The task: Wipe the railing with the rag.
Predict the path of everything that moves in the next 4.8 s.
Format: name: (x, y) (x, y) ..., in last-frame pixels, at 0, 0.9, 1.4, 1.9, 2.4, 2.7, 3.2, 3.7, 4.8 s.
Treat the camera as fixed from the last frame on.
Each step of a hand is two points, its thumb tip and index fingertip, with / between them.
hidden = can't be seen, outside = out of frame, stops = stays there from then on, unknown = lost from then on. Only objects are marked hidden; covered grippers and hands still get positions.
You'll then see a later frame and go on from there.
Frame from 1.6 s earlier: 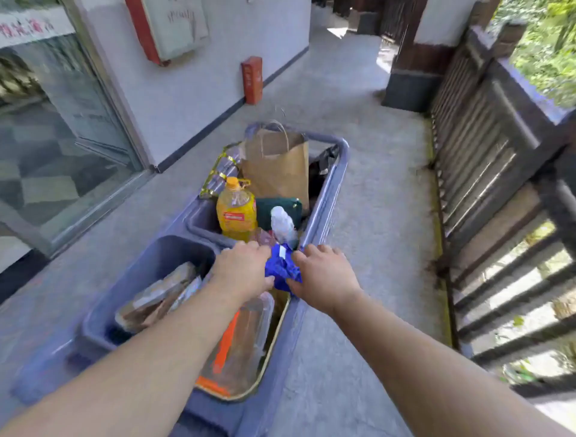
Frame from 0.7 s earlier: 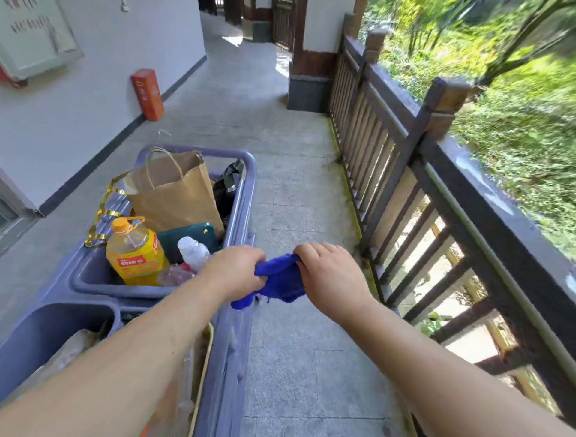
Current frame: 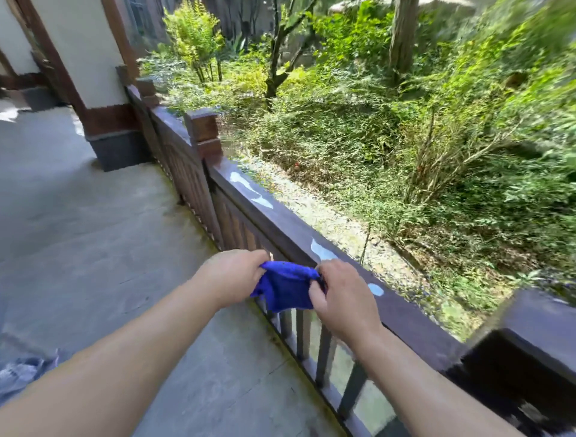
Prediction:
blue rag: (286, 285) (317, 281) (363, 296) (365, 290) (363, 290) (358, 286) (330, 266) (303, 239) (325, 252)
left hand: (263, 265)/(256, 270) (309, 250)/(315, 254) (354, 257)/(364, 258) (388, 320)/(401, 299) (386, 306)/(403, 294) (376, 299)/(391, 288) (340, 282)/(354, 267) (311, 255)/(323, 242) (331, 274)/(342, 272)
right hand: (317, 282)/(322, 287) (344, 290)/(347, 300) (397, 301)/(405, 308) (409, 302)/(418, 296) (397, 291)/(417, 290) (390, 288)/(406, 292) (344, 274)/(373, 277) (330, 270)/(370, 272) (318, 278)/(356, 249)

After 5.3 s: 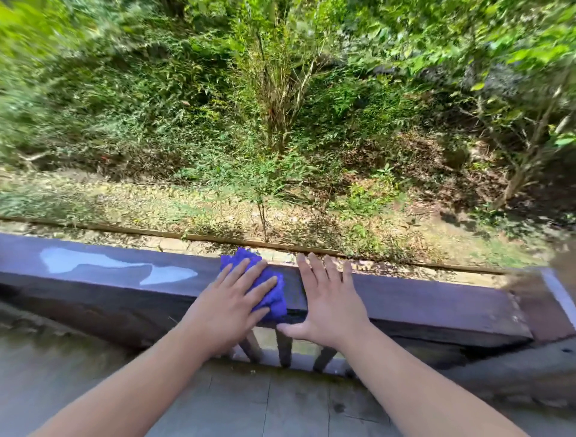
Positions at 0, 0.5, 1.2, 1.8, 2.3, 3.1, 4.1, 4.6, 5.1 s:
blue rag: (253, 284) (234, 280) (257, 280) (239, 281) (175, 273) (161, 269) (88, 267) (68, 259) (113, 261)
left hand: (265, 309)/(269, 279) (256, 306)/(260, 275) (285, 309)/(293, 277) (250, 305)/(260, 277) (178, 297)/(196, 274) (181, 290)/(195, 260) (80, 287)/(98, 275) (70, 279)/(86, 272) (120, 300)/(116, 280)
right hand: (277, 326)/(302, 255) (267, 319)/(290, 253) (270, 319)/(297, 256) (267, 319)/(298, 265) (199, 314)/(235, 250) (190, 310)/(220, 251) (115, 305)/(148, 243) (119, 299)/(148, 244) (121, 306)/(146, 243)

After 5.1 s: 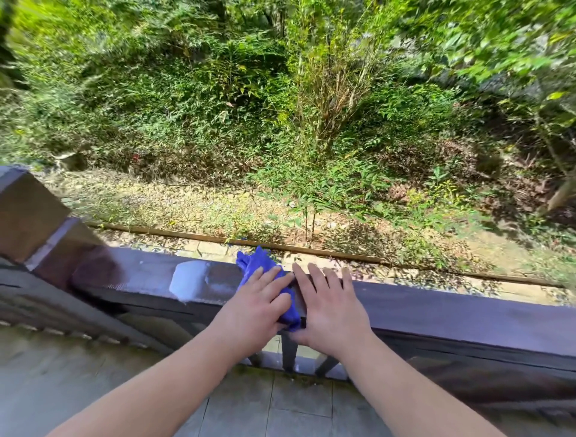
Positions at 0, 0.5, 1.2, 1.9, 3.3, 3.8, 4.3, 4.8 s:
blue rag: (267, 284) (261, 283) (184, 278) (202, 267) (148, 266) (110, 258) (192, 274) (152, 267)
left hand: (281, 327)/(277, 306) (255, 313)/(275, 297) (177, 303)/(168, 292) (188, 312)/(204, 282) (137, 284)/(140, 279) (103, 283)/(105, 276) (203, 306)/(210, 295) (141, 295)/(143, 289)
right hand: (285, 334)/(299, 265) (284, 331)/(298, 261) (227, 330)/(243, 260) (187, 311)/(211, 246) (196, 313)/(215, 249) (197, 310)/(215, 250) (207, 309)/(225, 246) (197, 313)/(216, 248)

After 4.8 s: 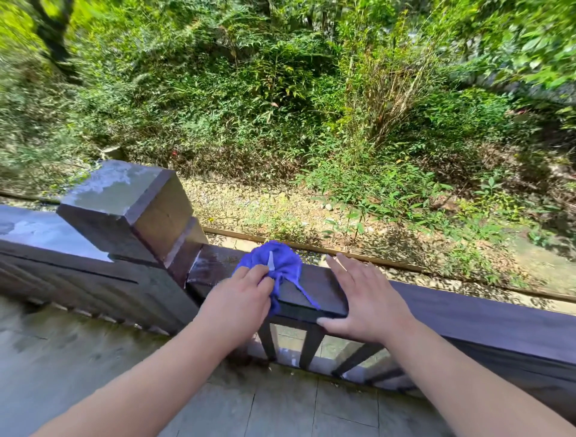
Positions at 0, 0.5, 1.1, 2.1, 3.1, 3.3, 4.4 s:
blue rag: (270, 270) (212, 259) (271, 272) (360, 292) (229, 265) (228, 265) (311, 275)
left hand: (263, 299)/(262, 292) (214, 287)/(214, 278) (287, 306)/(285, 292) (381, 326)/(378, 324) (207, 297)/(208, 296) (212, 296)/(215, 289) (297, 306)/(310, 292)
right hand: (319, 320)/(330, 255) (287, 319)/(294, 258) (316, 316)/(330, 255) (374, 331)/(362, 263) (216, 292)/(211, 245) (219, 307)/(219, 252) (333, 330)/(345, 261)

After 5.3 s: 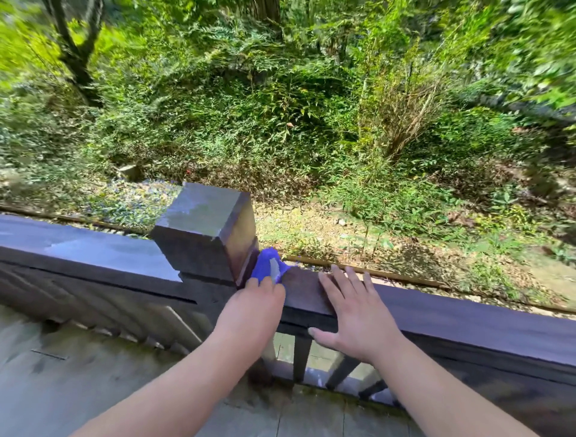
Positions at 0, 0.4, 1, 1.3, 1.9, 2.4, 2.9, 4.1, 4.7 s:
blue rag: (267, 270) (251, 294) (84, 280) (102, 249) (105, 242) (53, 234) (94, 241) (56, 236) outside
left hand: (262, 303)/(272, 295) (237, 328)/(244, 332) (70, 283)/(83, 269) (95, 256)/(106, 243) (97, 261)/(111, 250) (36, 245)/(57, 235) (72, 271)/(92, 254) (41, 254)/(60, 241) outside
right hand: (309, 327)/(322, 271) (251, 345)/(257, 291) (116, 317)/(131, 258) (123, 277)/(150, 222) (85, 273)/(119, 220) (75, 272)/(102, 221) (87, 269)/(121, 221) (37, 272)/(70, 216) outside/(12, 211)

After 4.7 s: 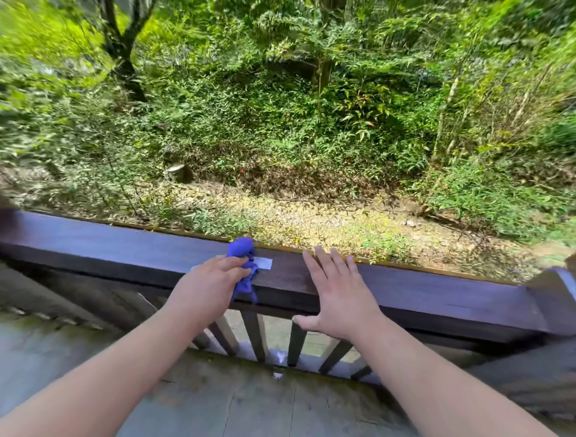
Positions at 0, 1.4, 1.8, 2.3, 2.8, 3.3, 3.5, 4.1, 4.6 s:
blue rag: (241, 264) (259, 258) (183, 247) (85, 230) (75, 228) (173, 241) (173, 243) (72, 224) (20, 217)
left hand: (230, 288)/(246, 274) (252, 283)/(265, 271) (169, 267)/(188, 255) (71, 244)/(94, 236) (70, 247)/(87, 235) (165, 266)/(182, 251) (163, 265)/(182, 252) (56, 243)/(75, 232) (7, 237)/(29, 225)
right hand: (293, 316)/(309, 249) (252, 294)/(269, 241) (186, 281)/(209, 225) (135, 279)/(168, 227) (144, 275)/(177, 225) (160, 277)/(193, 231) (155, 276)/(193, 232) (59, 262)/(100, 214) (6, 261)/(47, 211)

